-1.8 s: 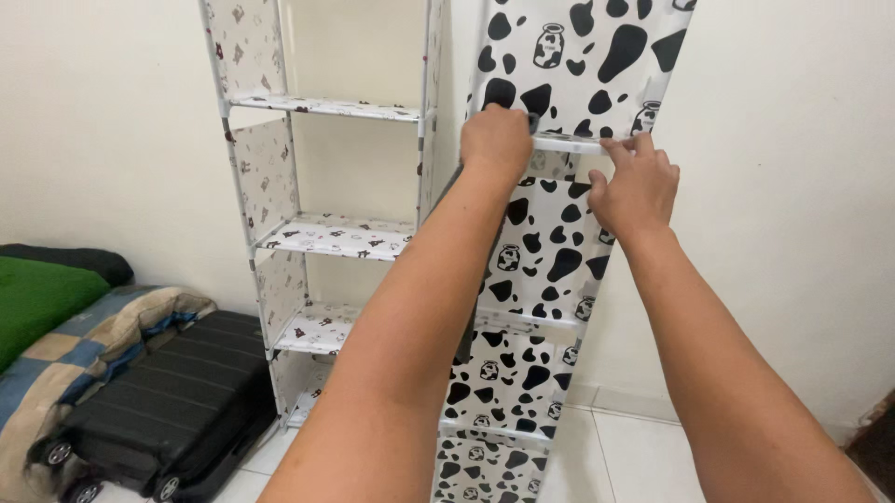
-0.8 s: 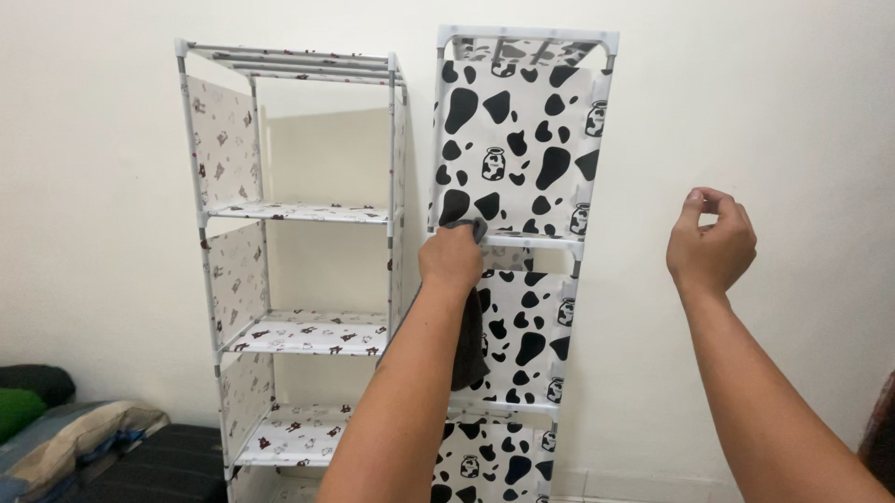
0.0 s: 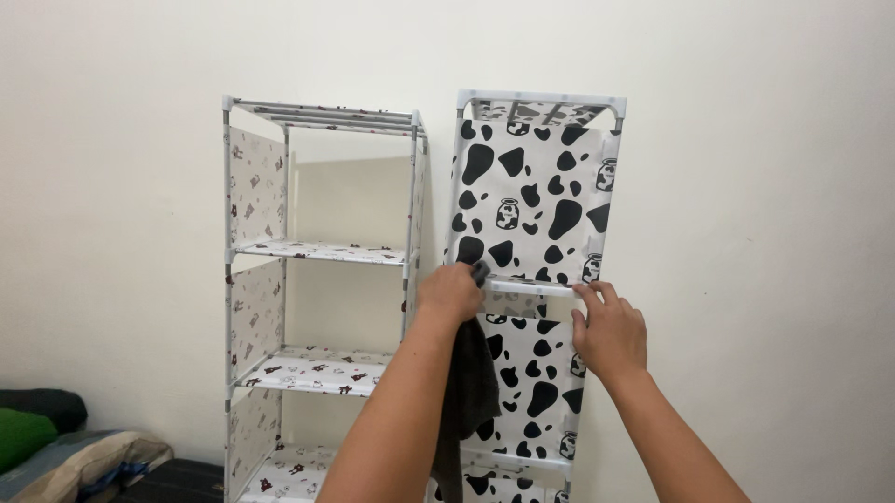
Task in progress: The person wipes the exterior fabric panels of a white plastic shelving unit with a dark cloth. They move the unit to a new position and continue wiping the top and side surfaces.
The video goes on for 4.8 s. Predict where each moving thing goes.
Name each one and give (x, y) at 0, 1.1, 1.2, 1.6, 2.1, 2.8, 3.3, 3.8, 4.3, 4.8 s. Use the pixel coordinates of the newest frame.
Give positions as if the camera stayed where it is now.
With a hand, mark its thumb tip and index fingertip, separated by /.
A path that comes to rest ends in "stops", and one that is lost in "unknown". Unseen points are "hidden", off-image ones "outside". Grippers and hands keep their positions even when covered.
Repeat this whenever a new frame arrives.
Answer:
dark gray cloth: (473, 377) (380, 386) (399, 384) (507, 385) (436, 367) (471, 400) (493, 434) (579, 418) (582, 450) (463, 416)
left hand: (468, 289)/(468, 282) (470, 291)/(472, 294) (489, 292)/(495, 289) (475, 283)/(473, 278) (516, 292)/(517, 291) (471, 291)/(472, 277) (508, 297)/(505, 293) (590, 314)/(586, 291) (599, 362)/(604, 336) (461, 312)/(461, 279)
right hand: (574, 314)/(577, 288) (599, 317)/(582, 291) (600, 319)/(583, 290) (597, 315)/(582, 291) (596, 324)/(584, 290) (587, 308)/(585, 291) (598, 283)/(609, 285) (601, 283)/(613, 286) (597, 286)/(610, 290) (595, 287)/(609, 291)

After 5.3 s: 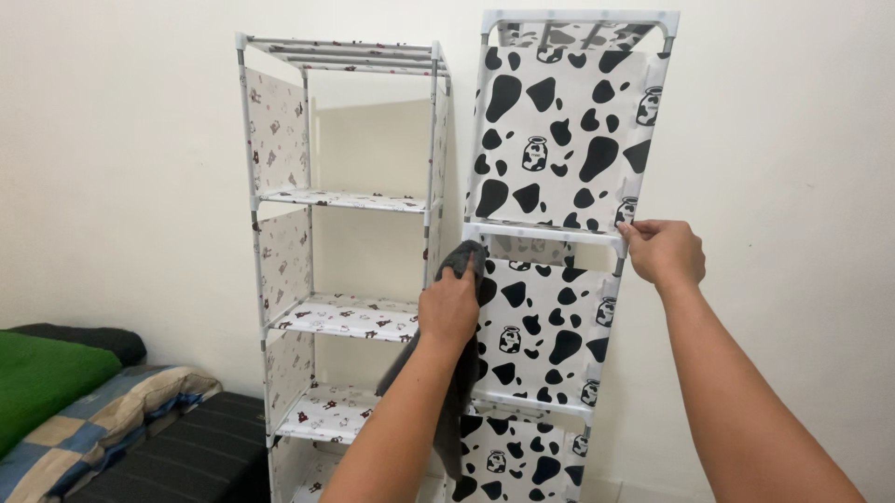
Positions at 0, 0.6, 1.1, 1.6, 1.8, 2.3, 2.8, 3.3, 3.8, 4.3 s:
dark gray cloth: (461, 370) (455, 362) (514, 373) (615, 380) (623, 402) (601, 404) (588, 433) (592, 409) (581, 444) (572, 407)
left hand: (463, 291)/(471, 254) (471, 279)/(467, 253) (504, 252)/(501, 256) (618, 280)/(616, 283) (623, 296)/(618, 280) (620, 328)/(637, 304) (596, 368)/(621, 338) (598, 349)/(619, 317) (588, 383)/(606, 347) (569, 334)/(577, 298)
right hand: (622, 231)/(633, 235) (633, 233)/(644, 236) (637, 236)/(649, 241) (630, 239)/(642, 241) (632, 239)/(643, 241) (646, 256)/(647, 263) (634, 282)/(639, 281) (633, 285)/(641, 287) stops

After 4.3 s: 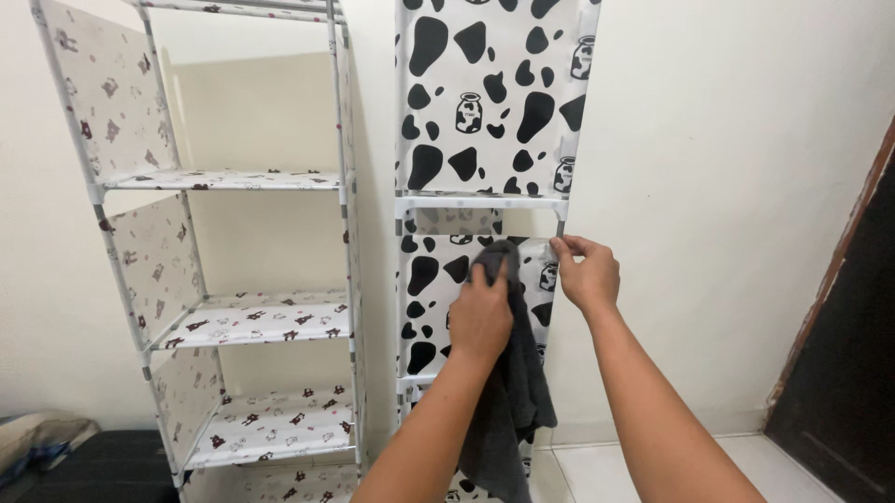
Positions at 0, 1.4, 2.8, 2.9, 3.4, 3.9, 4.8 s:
dark gray cloth: (509, 370) (503, 357) (475, 359) (462, 358) (448, 337) (436, 329) (427, 388)
left hand: (499, 298)/(502, 259) (493, 290)/(485, 250) (475, 295)/(473, 257) (455, 293)/(455, 259) (429, 253)/(401, 254) (416, 240)/(406, 254) (413, 299)/(401, 317)
right hand: (556, 240)/(566, 241) (557, 237)/(562, 241) (560, 242)/(563, 248) (561, 243)/(563, 247) (557, 243)/(561, 250) (520, 297)/(559, 278) (457, 373)/(463, 371)

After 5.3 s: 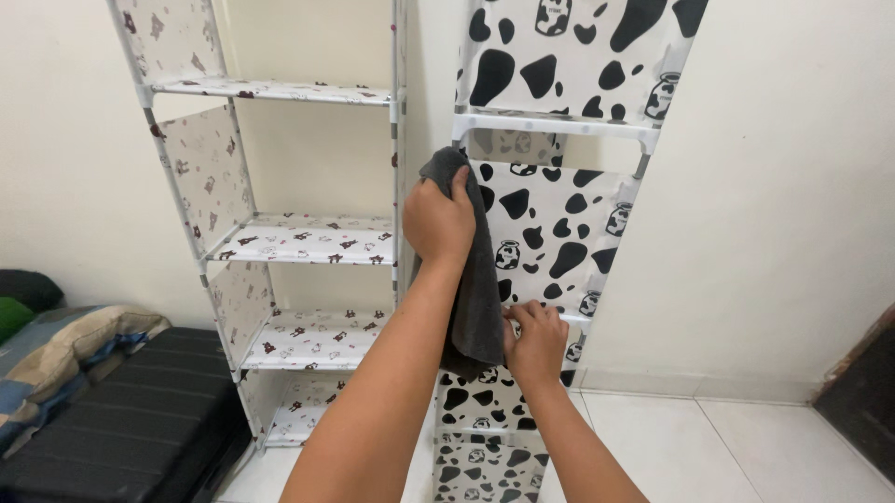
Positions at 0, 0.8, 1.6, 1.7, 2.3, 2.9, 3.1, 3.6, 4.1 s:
dark gray cloth: (473, 277) (468, 359) (442, 304) (455, 271) (474, 297) (486, 309) (501, 315) (553, 314) (526, 276)
left hand: (465, 169)/(448, 195) (460, 280)/(442, 288) (484, 270)/(480, 220) (487, 230)/(487, 178) (494, 246)/(526, 211) (511, 278)/(537, 238) (540, 289)/(576, 259) (580, 281)/(609, 232) (524, 212)/(504, 173)
right hand: (505, 321)/(506, 314) (498, 318)/(506, 315) (503, 318)/(506, 309) (508, 319)/(509, 310) (509, 324)/(510, 310) (602, 293)/(615, 288) (595, 299)/(578, 305) (592, 302)/(572, 307) (592, 301)/(572, 310)

